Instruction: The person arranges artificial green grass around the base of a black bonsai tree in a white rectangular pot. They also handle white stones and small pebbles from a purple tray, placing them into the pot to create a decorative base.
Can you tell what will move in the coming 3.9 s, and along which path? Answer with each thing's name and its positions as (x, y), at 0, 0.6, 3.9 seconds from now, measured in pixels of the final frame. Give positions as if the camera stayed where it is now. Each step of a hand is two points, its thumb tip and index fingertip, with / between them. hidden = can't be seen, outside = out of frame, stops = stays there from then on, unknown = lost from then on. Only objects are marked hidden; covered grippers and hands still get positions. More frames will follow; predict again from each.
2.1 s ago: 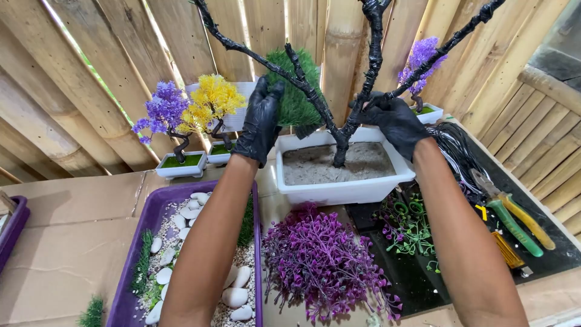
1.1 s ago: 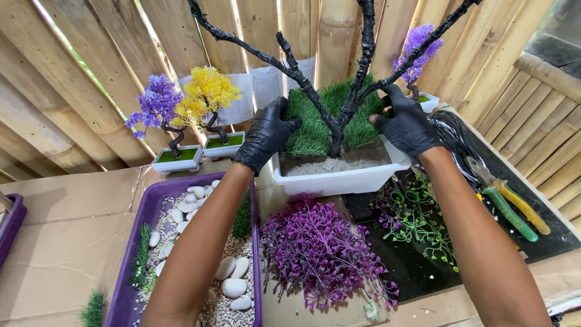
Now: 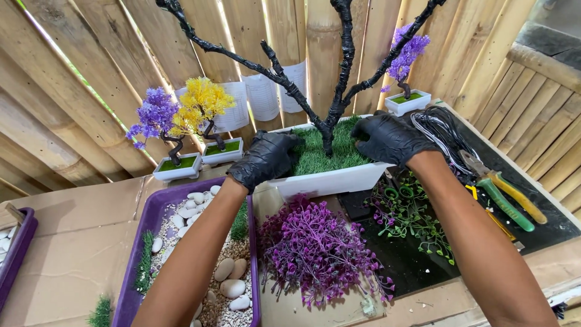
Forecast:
left hand: (298, 156)/(305, 141) (326, 162)/(319, 152) unknown
right hand: (356, 145)/(353, 134) (332, 160)/(332, 140) (194, 197)/(195, 180)

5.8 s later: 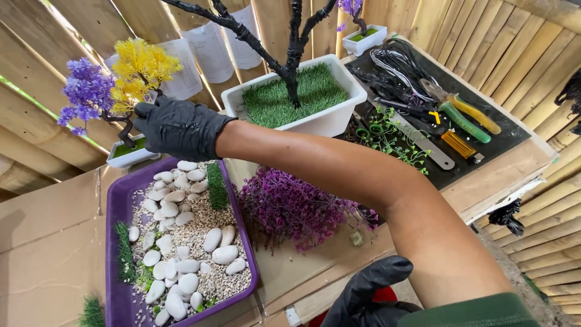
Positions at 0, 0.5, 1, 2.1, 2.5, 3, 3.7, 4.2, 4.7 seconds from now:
right hand: (140, 147)/(135, 124) (158, 163)/(143, 144) (198, 153)/(195, 147) (338, 80)/(333, 75) (340, 75)/(335, 71) (345, 73)/(337, 73) (346, 76)/(338, 76) (321, 82)/(319, 69) (296, 110)/(295, 85)

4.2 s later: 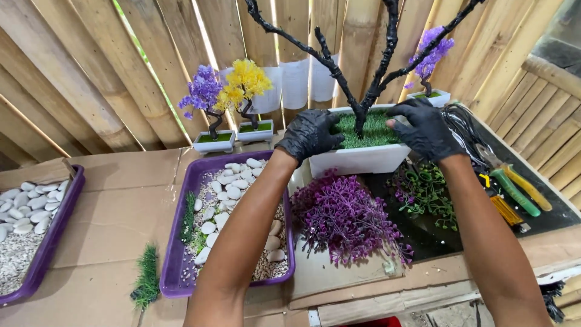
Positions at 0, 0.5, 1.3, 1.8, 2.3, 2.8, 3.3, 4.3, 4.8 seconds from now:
large artificial grass mat: (363, 132) (357, 131) (358, 134) (362, 132) (357, 134) (349, 135) (347, 132) (350, 135) (358, 134)
left hand: (345, 139)/(337, 125) (352, 142)/(344, 130) (347, 139)/(347, 135) (350, 141)/(353, 138) (342, 122)/(351, 115) (253, 126)/(257, 117) (250, 165)/(248, 159) (252, 167)/(241, 165) (246, 156)/(241, 153)
right hand: (388, 123)/(388, 112) (358, 142)/(361, 121) (363, 130)/(363, 118) (371, 127)/(366, 116) (372, 126)/(369, 122) (370, 123)/(372, 119) (368, 122)/(367, 118) (368, 121)/(369, 117) (394, 102)/(394, 98)

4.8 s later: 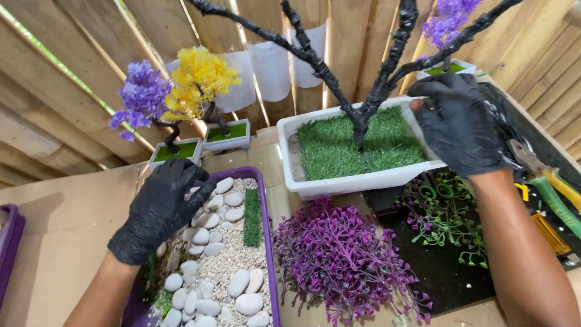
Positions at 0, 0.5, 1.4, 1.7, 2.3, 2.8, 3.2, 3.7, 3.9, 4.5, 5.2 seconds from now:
rectangular artificial grass strip: (252, 218) (252, 218) (245, 153) (291, 140) (299, 152) (296, 160) (297, 155) (297, 156) (298, 157) (300, 159) (302, 161)
left hand: (212, 188)/(205, 184) (224, 239)/(219, 222) (227, 158)/(235, 149) (289, 138)/(292, 140) (303, 143)/(304, 133) (304, 156)/(301, 146) (303, 153)/(299, 121) (304, 172)/(297, 136) (305, 176)/(297, 139) (295, 143)/(294, 137) (309, 141)/(308, 137)
right hand: (409, 105)/(408, 97) (396, 124)/(395, 107) (397, 122)/(399, 114) (396, 122)/(398, 113) (393, 123)/(397, 111) (392, 124)/(395, 111) (392, 123)/(394, 110) (394, 129)/(396, 111) (395, 133)/(394, 113) (420, 117)/(411, 111) (413, 122)/(404, 118)

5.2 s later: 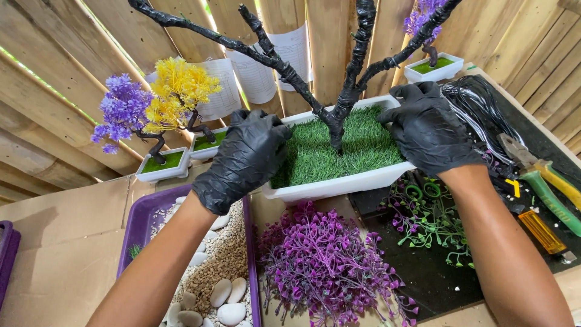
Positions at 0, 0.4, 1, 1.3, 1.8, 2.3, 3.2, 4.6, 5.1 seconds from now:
rectangular artificial grass strip: (280, 165) (277, 160) (281, 163) (281, 162) (277, 163) (285, 165) (271, 155) (271, 155) hidden
narrow artificial grass strip: (134, 252) (134, 252) (134, 252) (134, 252) (134, 252) (134, 252) (133, 304) (411, 102) (392, 129)
left hand: (285, 146)/(284, 142) (270, 158)/(263, 148) (276, 158)/(280, 149) (271, 147)/(279, 144) (269, 139)/(265, 145) (283, 161)/(276, 155) (134, 277)/(138, 264) (388, 115)/(392, 71) (369, 124)/(374, 118)
right hand: (392, 121)/(384, 116) (390, 122)/(388, 116) (389, 121)/(386, 117) (392, 121)/(380, 118) (397, 123)/(381, 114) (391, 117)/(383, 101) (409, 116)/(390, 120) (420, 95)/(420, 91) (432, 129)/(432, 61)

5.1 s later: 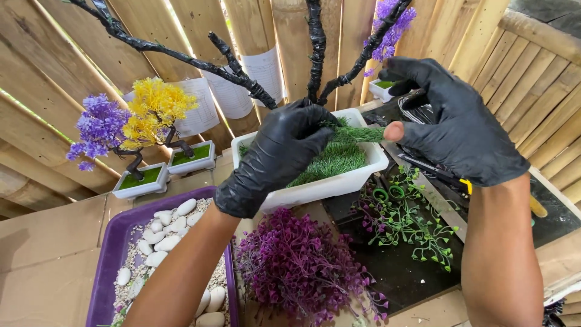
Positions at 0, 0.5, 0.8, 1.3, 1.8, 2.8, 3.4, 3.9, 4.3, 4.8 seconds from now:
narrow artificial grass strip: (350, 134) (332, 128) (369, 132) (361, 145) (356, 145) hidden (369, 147) (366, 148) stops
left hand: (331, 130)/(335, 125) (328, 128)/(331, 124) (277, 117)/(280, 117) (282, 150)/(280, 150) (283, 156)/(278, 156) (282, 157)/(277, 161) (282, 158)/(277, 161) (285, 160)/(278, 163) stops
right hand: (379, 131)/(376, 75) (343, 139)/(344, 134) (363, 125)/(366, 126) (354, 134)/(364, 130) (355, 126)/(364, 111) (350, 120)/(361, 110) (363, 128)/(369, 119) (357, 137)/(356, 110) (349, 131)/(352, 115) (357, 129)/(365, 125)

